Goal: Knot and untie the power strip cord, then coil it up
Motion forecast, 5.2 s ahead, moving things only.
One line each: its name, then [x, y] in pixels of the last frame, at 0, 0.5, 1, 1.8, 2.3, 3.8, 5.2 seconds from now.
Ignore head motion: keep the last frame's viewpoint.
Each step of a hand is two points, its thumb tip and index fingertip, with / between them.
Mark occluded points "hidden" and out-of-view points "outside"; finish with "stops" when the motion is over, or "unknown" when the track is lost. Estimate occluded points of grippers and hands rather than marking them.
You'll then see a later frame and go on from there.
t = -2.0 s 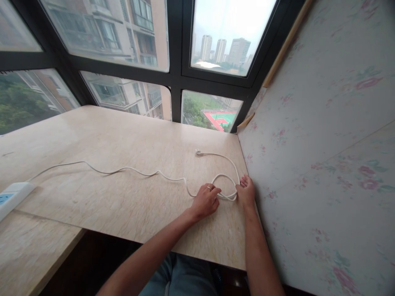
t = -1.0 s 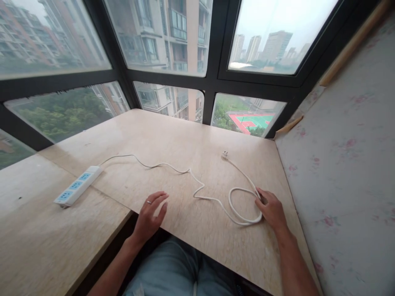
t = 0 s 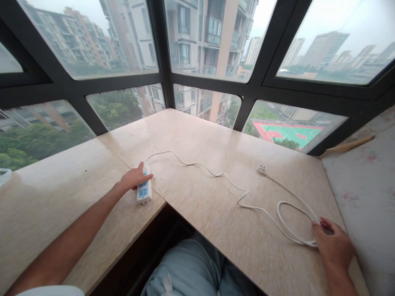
white power strip with cord: [144, 183] [142, 160] [145, 156] [162, 153] [161, 154] [156, 156] [175, 161]
left hand: [153, 173]/[143, 166] [150, 159]/[151, 153] [239, 191]/[244, 182] [256, 217]/[261, 207] [254, 217]/[260, 203] [236, 211]/[236, 204] [224, 184]/[224, 183]
right hand: [314, 222]/[317, 217] [303, 217]/[304, 213] [288, 215]/[296, 233] [269, 192]/[273, 185] [289, 214]/[276, 209] [273, 203]/[264, 197] [292, 187]/[292, 193]

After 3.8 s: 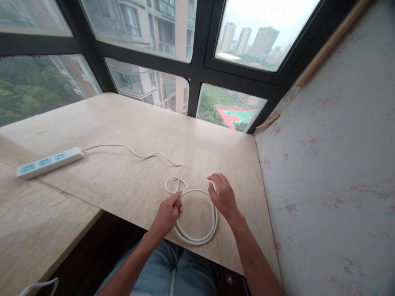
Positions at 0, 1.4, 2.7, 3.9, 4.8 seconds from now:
white power strip with cord: [51, 163] [104, 162] [95, 165] [89, 171] [93, 171]
left hand: [181, 200]/[184, 192] [170, 176]/[172, 174] [184, 187]/[185, 184] [241, 188]/[236, 191] [212, 161]/[207, 176]
right hand: [211, 183]/[205, 179] [231, 164]/[231, 169] [216, 177]/[211, 180] [228, 186]/[224, 191] [239, 193]/[238, 184]

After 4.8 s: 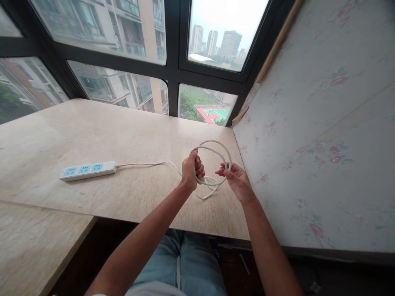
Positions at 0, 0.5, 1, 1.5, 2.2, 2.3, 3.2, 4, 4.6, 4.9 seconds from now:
white power strip with cord: [88, 171] [88, 172] [88, 171] [87, 170] [84, 170] [83, 170] [80, 170] stops
left hand: [198, 149]/[196, 163] [181, 154]/[182, 167] [174, 164]/[178, 176] [169, 170]/[174, 180] [193, 183]/[194, 187] [193, 186]/[193, 186] [200, 202]/[204, 184] [183, 161]/[178, 173] [157, 160]/[162, 174] [164, 171]/[170, 183]
right hand: [223, 171]/[222, 166] [210, 191]/[205, 189] [227, 175]/[218, 172] [214, 184]/[208, 178] [210, 181]/[208, 181] [212, 181]/[210, 179] [186, 192]/[184, 189] [197, 185]/[192, 182] [208, 175]/[194, 183] [208, 165]/[201, 178]

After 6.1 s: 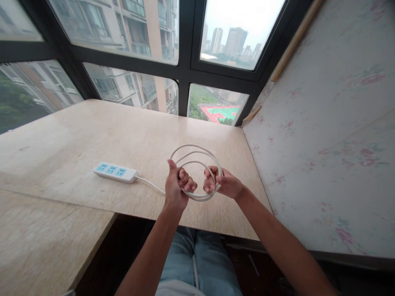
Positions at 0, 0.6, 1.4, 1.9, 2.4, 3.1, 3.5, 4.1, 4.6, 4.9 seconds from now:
white power strip with cord: [115, 172] [119, 171] [150, 178] [174, 181] [180, 182] stops
left hand: [168, 158]/[180, 178] [168, 145]/[179, 167] [133, 139]/[145, 153] [114, 133]/[127, 147] [139, 143]/[151, 161] [179, 177]/[190, 187] [190, 193]/[194, 195] [177, 180]/[188, 193] [166, 179]/[175, 198] [174, 187]/[180, 209]
right hand: [217, 179]/[208, 177] [214, 181]/[209, 183] [238, 165]/[236, 166] [246, 150]/[245, 153] [235, 157]/[235, 156] [209, 167]/[200, 167] [211, 172]/[204, 176] [211, 176]/[203, 181] [213, 186]/[209, 184] [208, 186]/[204, 185]

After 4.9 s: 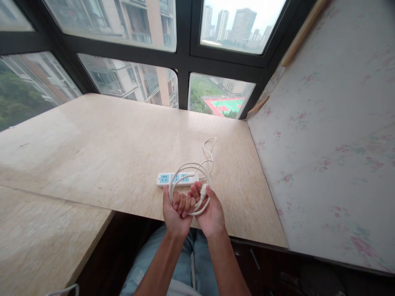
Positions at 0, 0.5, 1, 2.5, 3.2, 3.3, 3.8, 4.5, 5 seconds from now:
white power strip with cord: [178, 179] [177, 180] [176, 180] [175, 185] [173, 185] [171, 186] [165, 183] [160, 177] [224, 175]
left hand: [169, 186]/[175, 210] [169, 185]/[188, 189] [183, 182]/[179, 196] [176, 196]/[189, 205] [192, 188]/[189, 202] [190, 187]/[182, 207] [181, 171]/[178, 194] [184, 136]/[174, 159] [130, 112]/[117, 138]
right hand: [206, 185]/[202, 184] [201, 188]/[198, 189] [214, 182]/[213, 183] [219, 188]/[212, 193] [223, 178]/[222, 186] [222, 176]/[220, 184] [234, 186]/[215, 173] [171, 176]/[174, 171] [222, 158]/[222, 158]

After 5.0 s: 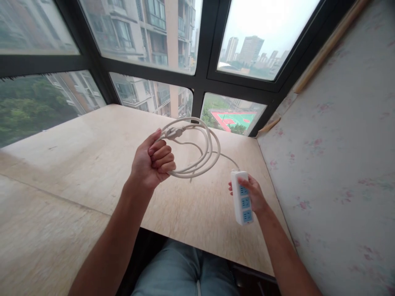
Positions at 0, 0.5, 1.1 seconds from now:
white power strip with cord: [242, 197] [269, 181] [259, 172]
left hand: [160, 132]/[148, 155] [116, 150]/[101, 167] [99, 161]/[82, 180]
right hand: [237, 178]/[235, 177] [267, 162]/[262, 166] [257, 166]/[263, 161]

